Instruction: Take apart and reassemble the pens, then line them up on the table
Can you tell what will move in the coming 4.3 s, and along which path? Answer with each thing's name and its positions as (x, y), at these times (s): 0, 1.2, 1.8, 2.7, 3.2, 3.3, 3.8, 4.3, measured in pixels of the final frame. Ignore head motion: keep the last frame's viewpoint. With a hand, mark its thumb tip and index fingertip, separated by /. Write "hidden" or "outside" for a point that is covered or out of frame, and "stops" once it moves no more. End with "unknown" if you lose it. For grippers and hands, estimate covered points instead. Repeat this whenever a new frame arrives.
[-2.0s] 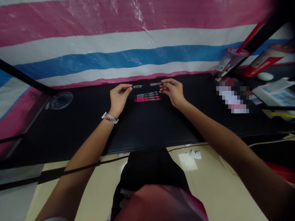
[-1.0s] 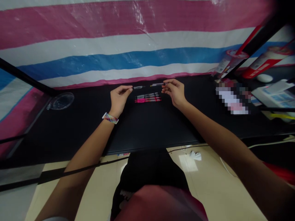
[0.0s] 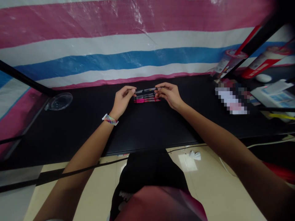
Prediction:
black gel pen: (146, 90) (147, 90) (145, 90) (145, 85) (147, 86) stops
right hand: (157, 88)/(156, 87) (157, 88)/(157, 86) (162, 86)/(154, 85) (163, 86)/(155, 82) (161, 87)/(157, 83) (162, 85)/(156, 82) stops

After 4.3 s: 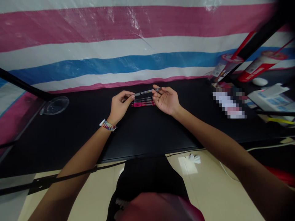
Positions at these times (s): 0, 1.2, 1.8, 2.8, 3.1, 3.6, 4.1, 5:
black gel pen: (145, 93) (144, 94) (142, 98) stops
pink gel pen: (144, 104) (144, 104) (144, 104) (144, 104) (144, 104) (143, 108) (143, 106) (143, 98)
left hand: (135, 96)/(135, 96) (134, 96)/(135, 94) (133, 98)/(136, 98) (135, 94)/(137, 91) (132, 93)/(139, 92) (135, 95)/(137, 95) (142, 100)/(142, 100) (133, 93)/(135, 103)
right hand: (160, 89)/(154, 86) (155, 92)/(151, 92) (154, 96)/(149, 97) (153, 94)/(148, 88) (153, 96)/(146, 89) (145, 109)/(143, 111) (144, 107)/(141, 108) (148, 96)/(146, 94)

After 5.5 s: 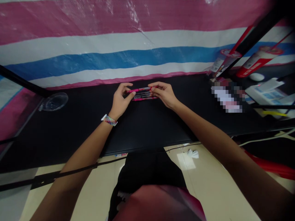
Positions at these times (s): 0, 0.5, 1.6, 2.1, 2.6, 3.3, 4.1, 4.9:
left hand: (137, 90)/(134, 89) (135, 90)/(134, 89) (129, 91)/(129, 88) (133, 89)/(132, 95) (133, 88)/(135, 89) (135, 90)/(134, 94) stops
right hand: (149, 89)/(149, 87) (151, 88)/(150, 86) (157, 84)/(158, 82) (154, 89)/(153, 86) (152, 90)/(151, 86) (150, 89)/(150, 87) (158, 80)/(149, 82) (159, 80)/(151, 80)

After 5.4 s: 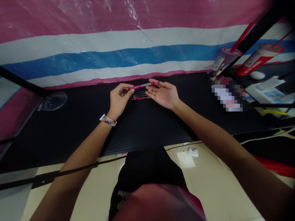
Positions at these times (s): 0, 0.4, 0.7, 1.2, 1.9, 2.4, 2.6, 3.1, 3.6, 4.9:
pink gel pen: (144, 85) (144, 84) (144, 85) (145, 84) (144, 84) (142, 88) (143, 89) (143, 91) (143, 91) (143, 94)
left hand: (135, 90)/(134, 88) (134, 88)/(132, 86) (135, 89)/(133, 87) (135, 89)/(133, 87) (135, 88)/(134, 87) (132, 90)/(134, 89) (132, 91)/(134, 91) (132, 91)/(135, 92) (131, 92)/(135, 92) (132, 95)/(136, 96)
right hand: (159, 80)/(152, 80) (160, 79)/(151, 79) (158, 80)/(152, 79) (160, 78)/(151, 79) (152, 81)/(154, 80) (153, 87)/(149, 84) (154, 88)/(148, 85) (155, 89)/(149, 86) (156, 89)/(149, 87) (156, 93)/(150, 93)

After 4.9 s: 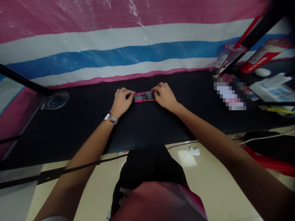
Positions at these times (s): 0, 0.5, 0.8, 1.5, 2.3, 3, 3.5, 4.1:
pink gel pen: (145, 101) (145, 101) (143, 103) (143, 93) (142, 86) (142, 87) (145, 85) (145, 83)
left hand: (132, 94)/(136, 94) (132, 93)/(136, 93) (133, 93)/(135, 93) (140, 93)/(139, 93) (135, 88)/(134, 90) (138, 90)/(133, 87) (128, 82)/(127, 95) (130, 86)/(128, 85)
right hand: (156, 92)/(151, 91) (147, 99)/(146, 102) (145, 105)/(144, 104) (147, 90)/(147, 92) (150, 86)/(149, 84) (151, 86)/(150, 84) (154, 84)/(154, 82) (159, 81)/(159, 79)

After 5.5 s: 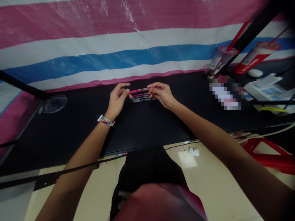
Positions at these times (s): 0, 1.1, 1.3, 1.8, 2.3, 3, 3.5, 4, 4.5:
left hand: (132, 89)/(130, 85) (134, 93)/(133, 92) (134, 93)/(133, 90) (134, 92)/(134, 90) (132, 90)/(132, 89) (135, 91)/(134, 90) stops
right hand: (148, 89)/(148, 88) (148, 89)/(147, 87) (148, 88)/(148, 87) (151, 87)/(149, 86) (153, 84)/(144, 85) (155, 81)/(146, 82) (155, 81)/(147, 82) (150, 83)/(151, 85) (151, 87)/(148, 84)

